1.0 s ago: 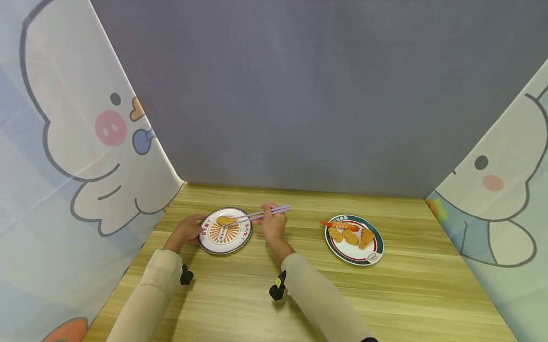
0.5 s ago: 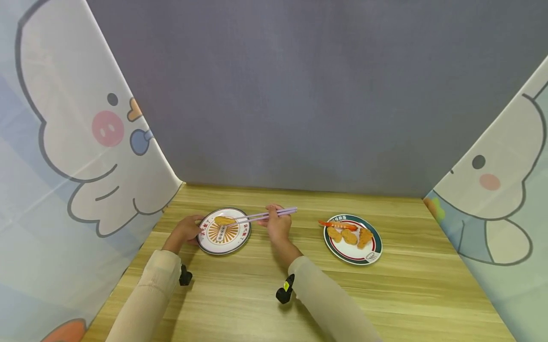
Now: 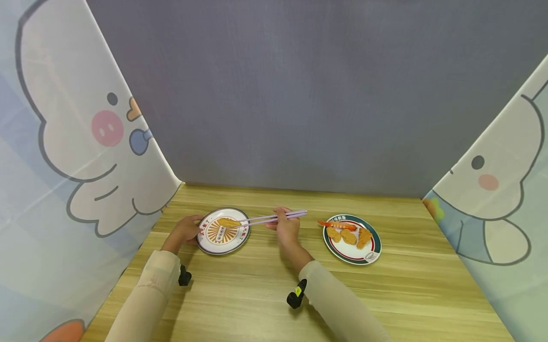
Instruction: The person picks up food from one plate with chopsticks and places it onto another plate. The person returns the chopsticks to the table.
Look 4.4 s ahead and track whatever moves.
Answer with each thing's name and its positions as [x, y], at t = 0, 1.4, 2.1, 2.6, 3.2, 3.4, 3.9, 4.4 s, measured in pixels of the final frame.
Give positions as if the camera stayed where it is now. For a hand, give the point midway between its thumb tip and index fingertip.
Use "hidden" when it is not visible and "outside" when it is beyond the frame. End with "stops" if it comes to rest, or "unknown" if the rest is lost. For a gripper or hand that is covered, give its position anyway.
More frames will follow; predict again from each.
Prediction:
pair of purple chopsticks: [272, 219] [305, 224] [331, 227] [347, 228] [365, 232] [372, 235] [384, 240] [396, 247]
golden fried chicken piece: [230, 222] [261, 222] [285, 225] [300, 225] [316, 227] [324, 229] [333, 234] [342, 242]
right hand: [275, 211] [315, 215] [341, 220] [358, 221] [379, 226] [386, 229] [397, 235] [407, 241]

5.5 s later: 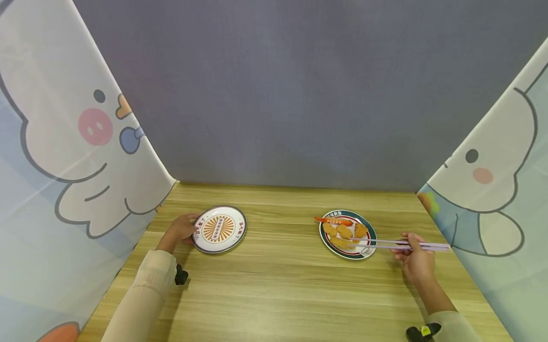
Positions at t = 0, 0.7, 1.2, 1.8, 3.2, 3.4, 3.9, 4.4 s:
pair of purple chopsticks: [400, 245] [380, 228] [345, 224] [310, 238] [294, 283] stops
right hand: [412, 239] [387, 223] [345, 218] [304, 243] [287, 296] [287, 295] [290, 293] [290, 299]

